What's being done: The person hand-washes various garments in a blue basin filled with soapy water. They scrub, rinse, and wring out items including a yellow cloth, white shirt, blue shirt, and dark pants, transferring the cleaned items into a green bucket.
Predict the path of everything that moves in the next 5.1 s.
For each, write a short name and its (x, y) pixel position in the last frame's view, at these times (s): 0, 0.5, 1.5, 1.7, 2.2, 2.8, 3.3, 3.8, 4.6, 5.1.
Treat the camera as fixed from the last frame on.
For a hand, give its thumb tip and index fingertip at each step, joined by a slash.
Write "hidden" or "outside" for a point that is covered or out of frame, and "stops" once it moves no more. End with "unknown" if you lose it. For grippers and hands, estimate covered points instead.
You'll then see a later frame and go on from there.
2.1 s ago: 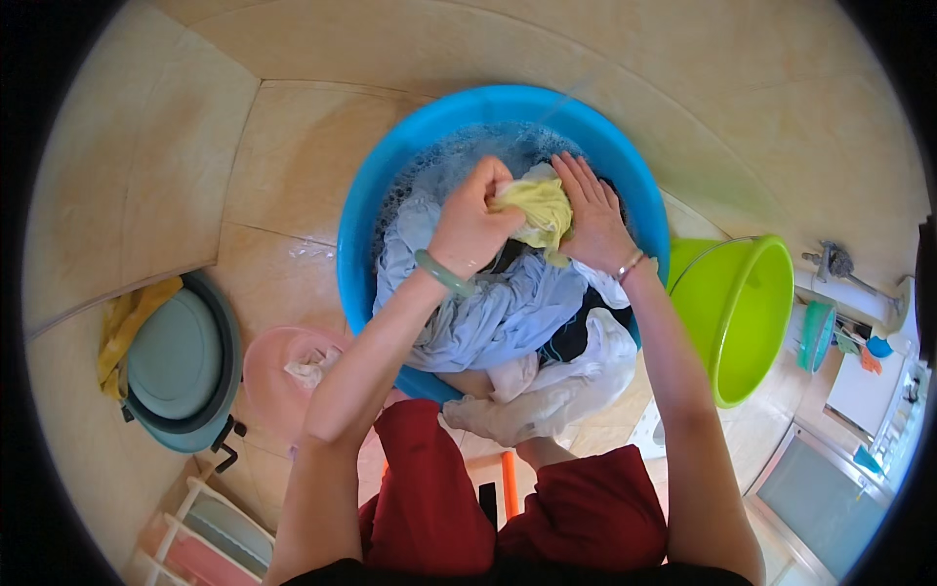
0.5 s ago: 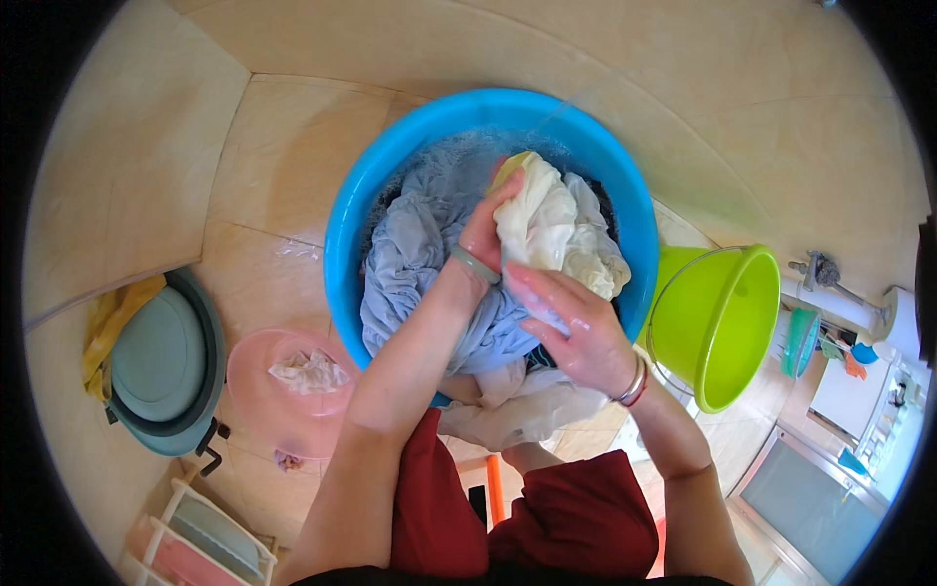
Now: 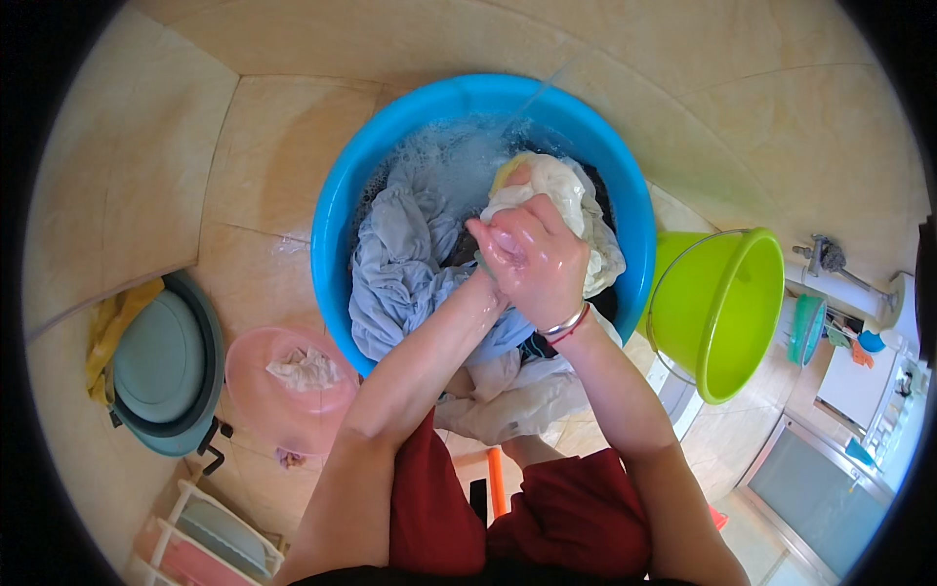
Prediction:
white shirt with yellow sleeves: (553, 198) (522, 214) (499, 177) (507, 196) (550, 197) (538, 215) (497, 182) (501, 165) (557, 195) (539, 228)
left hand: (513, 181)/(556, 178) (493, 183)/(490, 180) (473, 146)/(457, 141) (483, 152)/(487, 131) (508, 188)/(530, 170) (491, 192)/(492, 178) (489, 185)/(469, 151) (483, 151)/(480, 145) (508, 157)/(540, 178) (508, 183)/(513, 188)
right hand: (481, 232)/(498, 229) (553, 161)/(561, 170) (520, 183)/(513, 165) (494, 276)/(478, 249) (476, 244)/(487, 217) (571, 159)/(570, 161) (521, 195)/(512, 166) (497, 202)/(491, 192) (479, 237)/(493, 227) (562, 166)/(562, 173)

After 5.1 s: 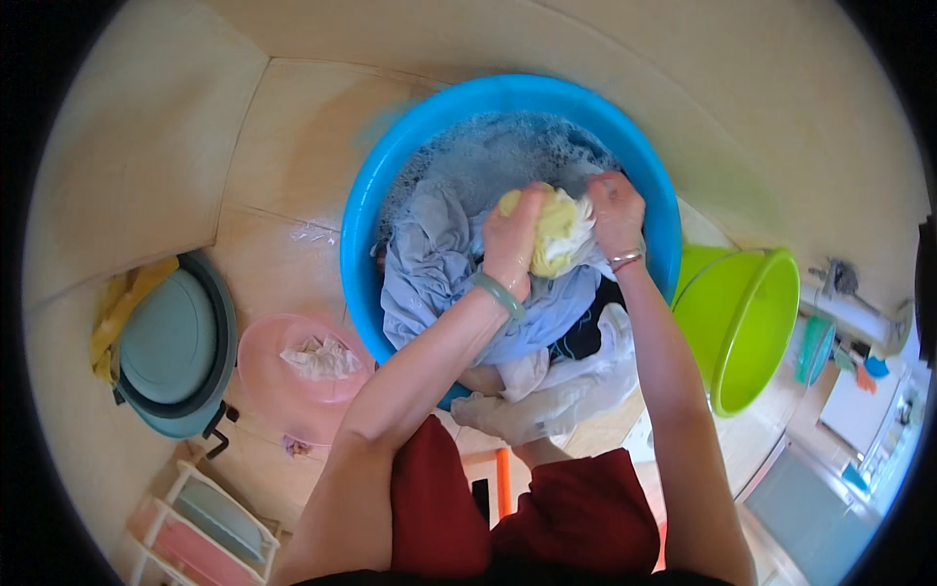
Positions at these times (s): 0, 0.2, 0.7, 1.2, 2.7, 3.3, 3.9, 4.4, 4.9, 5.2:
white shirt with yellow sleeves: (564, 231) (538, 174) (518, 171) (545, 198) (565, 190) (542, 184) (532, 187) (540, 176) (559, 157) (624, 163)
left hand: (535, 186)/(540, 191) (520, 161)/(491, 143) (507, 180)/(488, 150) (512, 154)/(530, 142) (535, 228)/(522, 164) (542, 210)/(560, 167) (533, 181)/(516, 160) (528, 189)/(546, 155) (510, 156)/(501, 127) (529, 146)/(533, 157)
right hand: (588, 171)/(587, 178) (573, 164)/(585, 133) (541, 181)/(536, 162) (527, 291)/(522, 256) (572, 224)/(576, 142) (550, 206)/(561, 166) (540, 190)/(543, 167) (552, 186)/(555, 167) (624, 166)/(624, 119) (715, 182)/(739, 110)

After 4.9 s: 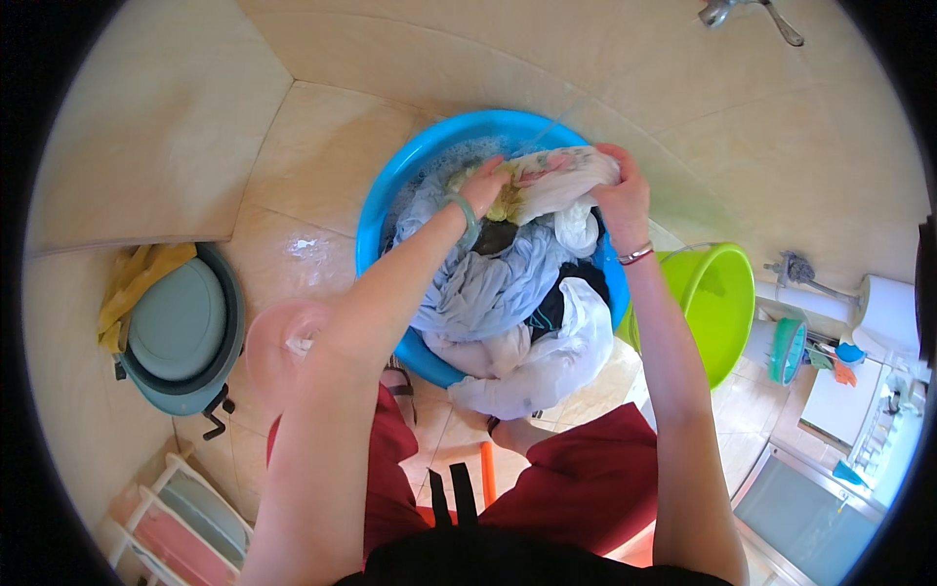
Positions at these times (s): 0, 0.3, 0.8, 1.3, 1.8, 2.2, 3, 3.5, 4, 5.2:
white shirt with yellow sleeves: (549, 179) (596, 180) (546, 247) (564, 266) (550, 295) (568, 260) (578, 264) (544, 307) (557, 320) (594, 303)
left hand: (511, 177)/(504, 155) (527, 168)/(529, 179) (525, 241)/(574, 255) (554, 262)/(592, 248) (535, 290)/(569, 292) (587, 311)/(581, 312) (523, 253)/(539, 277) (568, 277)/(585, 281) (560, 352)/(588, 350) (581, 274)/(628, 282)
right hand: (598, 185)/(599, 149) (657, 186)/(673, 134) (561, 317)/(558, 283) (566, 282)/(534, 259) (572, 275)/(534, 238) (558, 245)/(545, 251) (573, 284)/(594, 258) (590, 277)/(544, 268) (601, 202)/(572, 208) (659, 247)/(603, 204)

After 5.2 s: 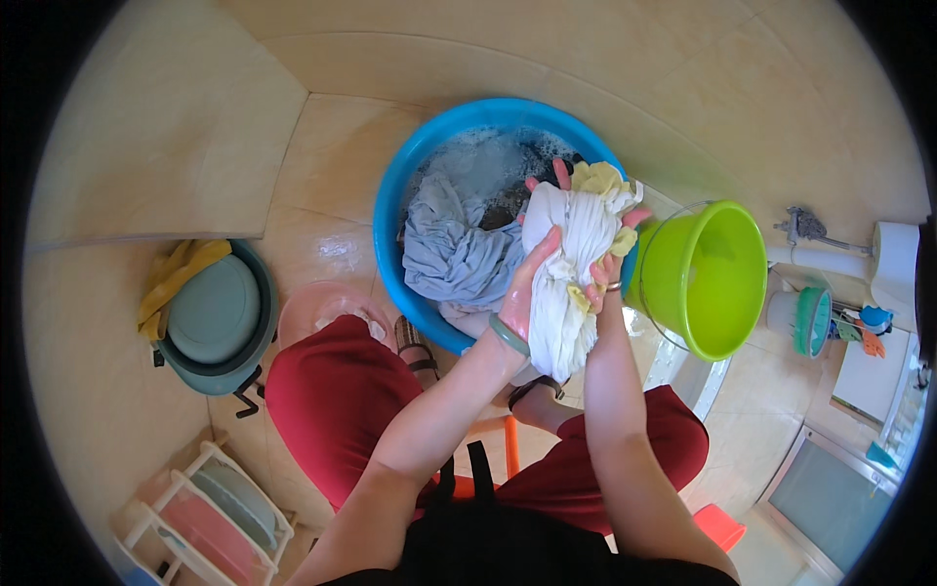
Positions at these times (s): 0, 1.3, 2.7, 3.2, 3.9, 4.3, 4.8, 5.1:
white shirt with yellow sleeves: (574, 256) (561, 231) (543, 247) (526, 275) (634, 254) (720, 272) (693, 266) (693, 266)
left hand: (553, 228)/(602, 232) (597, 260)/(578, 231) (534, 218)/(549, 203) (498, 208)/(520, 205) (628, 199)/(626, 195) (725, 265)/(714, 234) (712, 254)/(704, 242) (632, 238)/(630, 222)
right hand: (632, 198)/(574, 166) (546, 175)/(554, 179) (576, 276)/(561, 253) (581, 248)/(576, 230) (701, 255)/(693, 236) (757, 283)/(749, 266) (720, 299)/(711, 293) (703, 276)/(698, 266)

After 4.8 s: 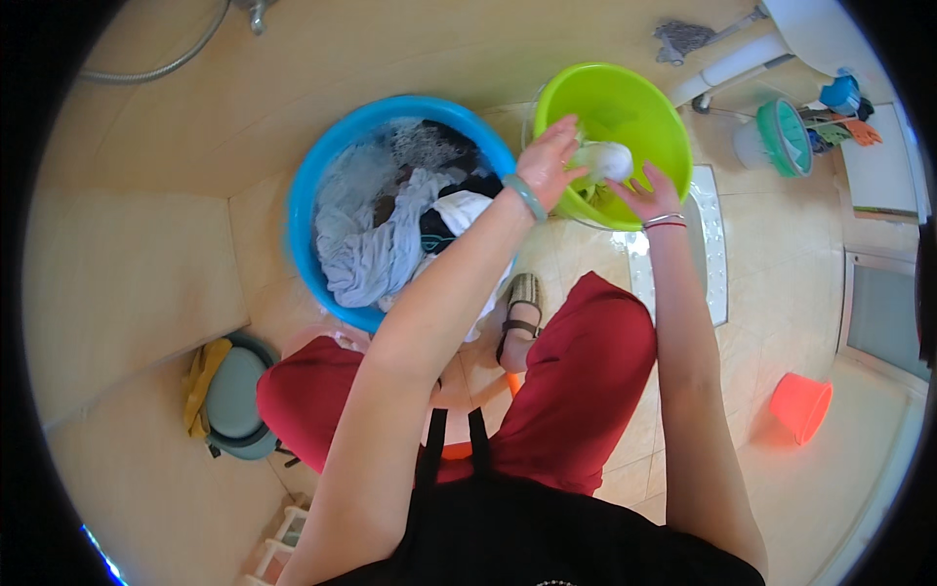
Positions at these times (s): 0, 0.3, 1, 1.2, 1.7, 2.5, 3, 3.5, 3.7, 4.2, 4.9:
plain white garment: (471, 242) (471, 242) (382, 293) (288, 279) (296, 186) (342, 176) (337, 175) (242, 195) (226, 196) (249, 194) (281, 178)
left hand: (569, 127)/(570, 120) (492, 162)/(490, 148) (432, 224)/(440, 221) (396, 215)/(435, 217) (360, 190)/(355, 170) (392, 197)/(396, 180) (390, 179)/(385, 164) (353, 164)/(360, 153) (343, 170)/(350, 144) (373, 181)/(377, 181) (368, 180)/(339, 169)
right hand: (647, 165)/(639, 164) (578, 152)/(571, 147) (482, 188)/(479, 201) (452, 120)/(444, 131) (429, 166)/(436, 149) (427, 184)/(423, 173) (422, 172)/(427, 169) (362, 230)/(344, 222) (353, 248)/(328, 239) (348, 207)/(343, 200) (395, 166)/(399, 141)

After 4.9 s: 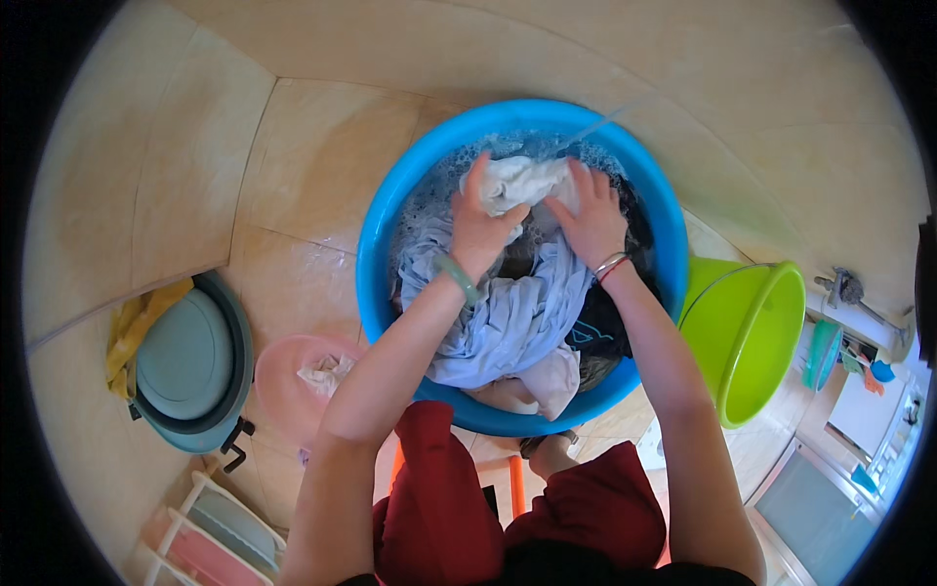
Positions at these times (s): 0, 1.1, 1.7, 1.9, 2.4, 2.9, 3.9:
plain white garment: (524, 183) (546, 232) (551, 231) (541, 234) (529, 189) (532, 189) (555, 223)
left hand: (523, 199)/(487, 151) (550, 187)/(563, 156) (553, 202)/(559, 190) (532, 188)/(543, 195) (522, 196)/(490, 158) (523, 177)/(504, 167) (534, 174)/(551, 201)
right hand: (554, 197)/(573, 167) (469, 323)/(466, 277) (529, 247)/(539, 241) (562, 212)/(560, 213) (556, 198)/(563, 169) (555, 198)/(554, 185) (504, 265)/(520, 256)

